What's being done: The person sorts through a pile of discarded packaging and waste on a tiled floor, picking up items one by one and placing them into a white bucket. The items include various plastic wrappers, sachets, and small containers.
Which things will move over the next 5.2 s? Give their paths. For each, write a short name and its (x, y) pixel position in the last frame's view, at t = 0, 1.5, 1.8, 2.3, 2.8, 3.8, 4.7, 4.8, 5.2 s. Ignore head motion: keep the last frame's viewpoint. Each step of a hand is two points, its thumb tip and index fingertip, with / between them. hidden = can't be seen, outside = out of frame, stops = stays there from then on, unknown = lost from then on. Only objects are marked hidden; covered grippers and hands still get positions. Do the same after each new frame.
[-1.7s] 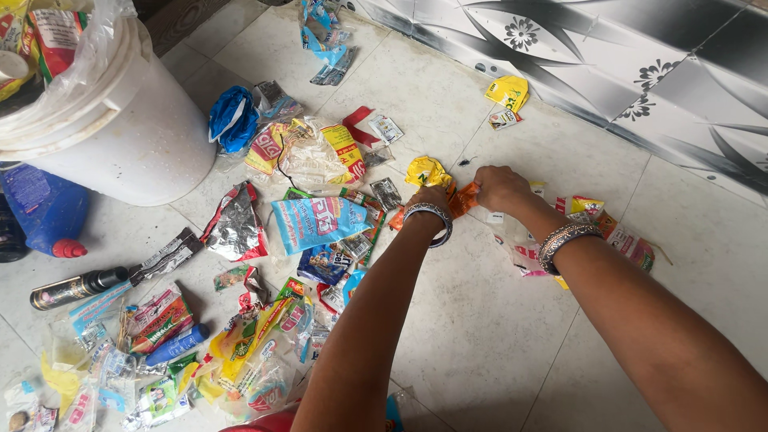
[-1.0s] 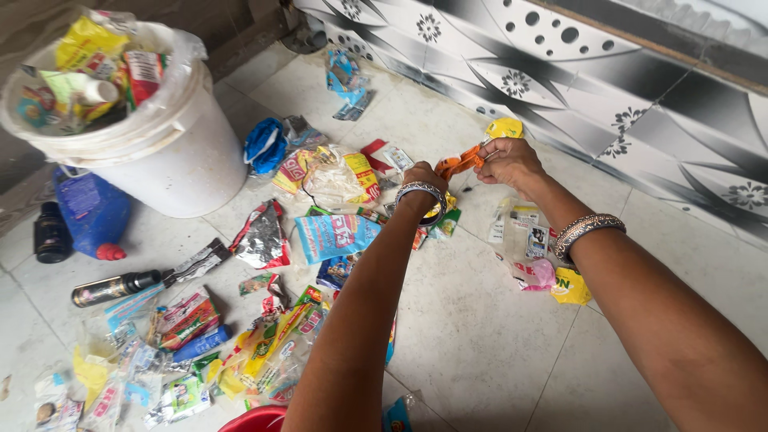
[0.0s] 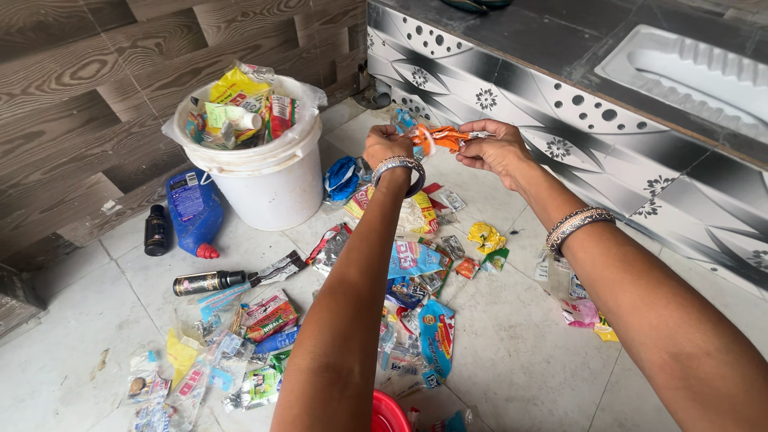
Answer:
orange wrapper: (438, 138) (99, 44) (108, 48) (128, 72) (63, 95) stops
left hand: (406, 138)/(393, 132) (179, 105)/(149, 84) (175, 119)/(146, 97) (180, 128)/(150, 107) (181, 120)/(152, 97) (90, 207)/(87, 199) outside outside outside
right hand: (462, 150)/(460, 132) (231, 79)/(222, 62) (214, 88)/(206, 64) (213, 109)/(208, 84) (209, 99)/(202, 76) (57, 218)/(56, 215) outside outside outside

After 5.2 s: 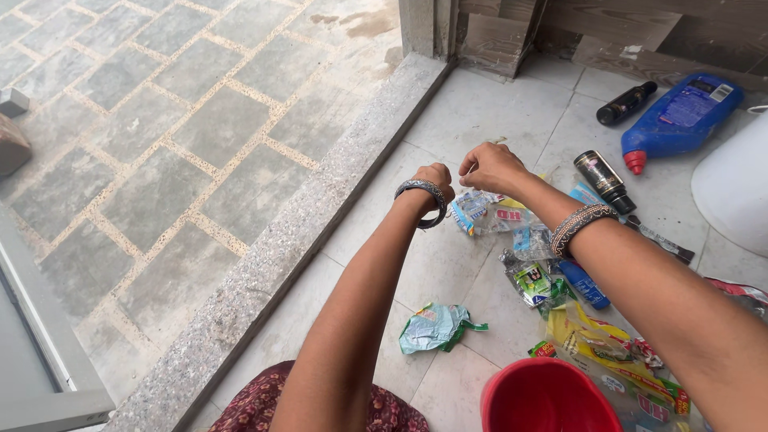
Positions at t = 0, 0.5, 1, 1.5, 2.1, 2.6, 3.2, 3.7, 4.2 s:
small dark blue sachet: hidden hidden hidden hidden hidden (434, 188) (468, 147) (582, 113) (752, 115)
left hand: (448, 194)/(445, 182) (438, 206)/(431, 197) (433, 212)/(424, 200) (431, 213)/(423, 205) (437, 210)/(420, 198) (418, 185)/(415, 183) (455, 144)/(453, 141) (571, 104)/(563, 95) (728, 104)/(721, 99)
right hand: (464, 183)/(464, 177) (450, 202)/(454, 198) (442, 210)/(436, 187) (439, 208)/(434, 189) (435, 205)/(434, 195) (437, 188)/(437, 180) (487, 145)/(481, 131) (597, 126)/(594, 112) (767, 129)/outside

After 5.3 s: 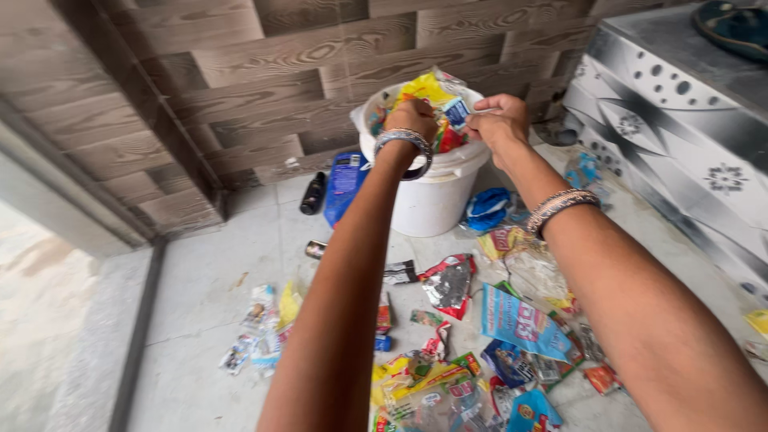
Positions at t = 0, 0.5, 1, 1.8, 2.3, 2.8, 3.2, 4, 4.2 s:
left hand: (430, 111)/(433, 114) (428, 117)/(429, 110) (427, 123)/(425, 115) (438, 126)/(430, 116) (533, 160)/(524, 148) (707, 227)/(685, 208) outside/(758, 281) outside outside
right hand: (468, 120)/(477, 108) (467, 114)/(474, 106) (458, 116)/(462, 110) (465, 100)/(470, 95) (541, 160)/(548, 154) (713, 234)/(720, 228) outside outside outside

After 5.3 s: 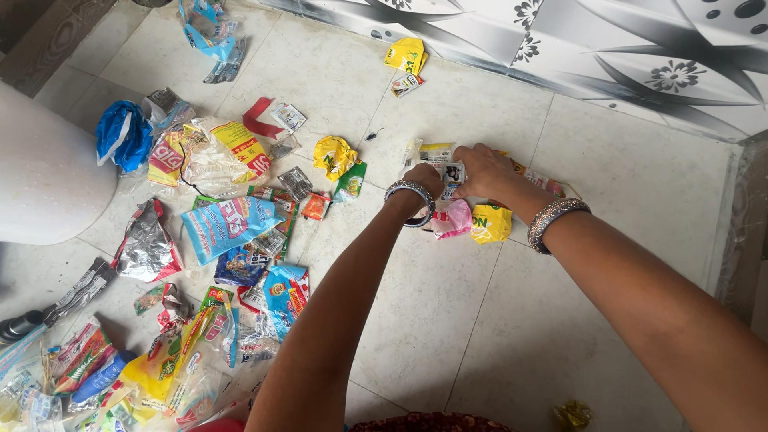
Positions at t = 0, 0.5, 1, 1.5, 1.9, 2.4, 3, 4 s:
small white printed sachet: (454, 178) (457, 187) (464, 165) (405, 104) (299, 62) (108, 22) outside outside
left hand: (438, 186)/(438, 185) (437, 186)/(439, 180) (428, 162)/(427, 164) (360, 128)/(356, 112) (260, 104)/(248, 99) (25, 57)/(44, 56) outside outside
right hand: (456, 199)/(456, 160) (459, 185)/(463, 170) (471, 162)/(473, 148) (417, 106)/(420, 93) (300, 79)/(301, 56) (57, 42)/(65, 32) outside outside

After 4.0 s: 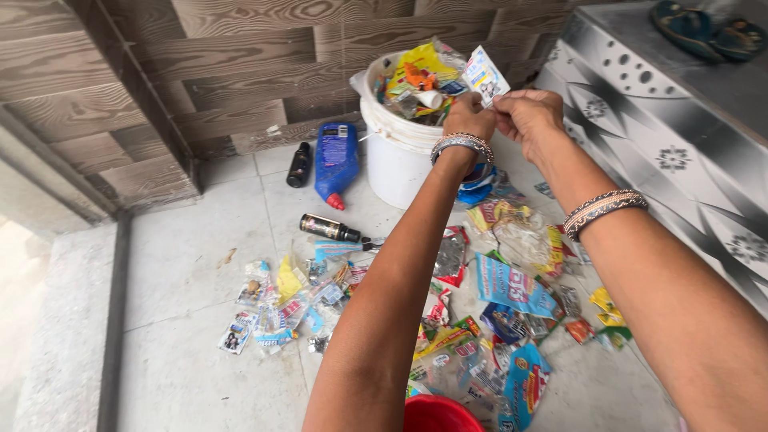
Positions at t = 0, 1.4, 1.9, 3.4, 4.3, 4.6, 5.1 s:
small white printed sachet: (485, 76) (407, 101) (404, 111) stops
left hand: (489, 109)/(478, 95) (418, 119)/(409, 104) (485, 102)/(474, 84) outside (690, 377)/(680, 376) (670, 387)/(661, 383) (674, 400)/(667, 398)
right hand: (497, 98)/(500, 99) (433, 99)/(430, 96) (488, 96)/(488, 95) outside (731, 398)/(736, 390) (710, 405)/(729, 384) (707, 403)/(727, 383)

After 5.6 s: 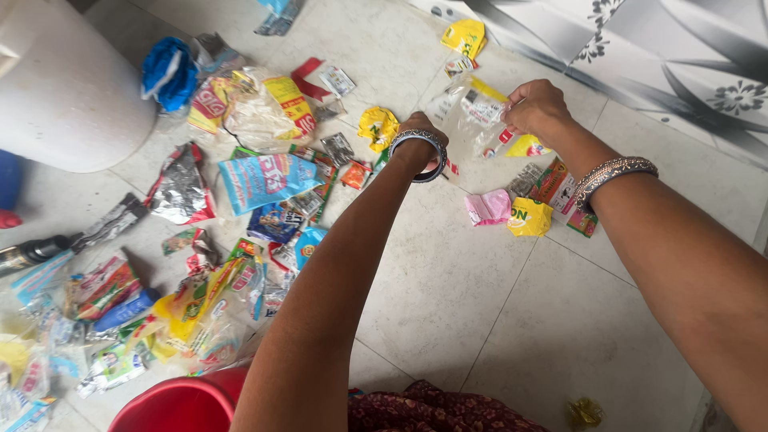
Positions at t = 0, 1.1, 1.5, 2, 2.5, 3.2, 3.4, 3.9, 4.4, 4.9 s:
clear plastic bag with yellow trim: (475, 118) outside hidden hidden hidden hidden outside outside outside outside
left hand: (417, 165)/(428, 154) outside outside outside outside outside outside outside outside outside
right hand: (505, 121)/(508, 112) outside outside outside outside outside outside outside outside outside

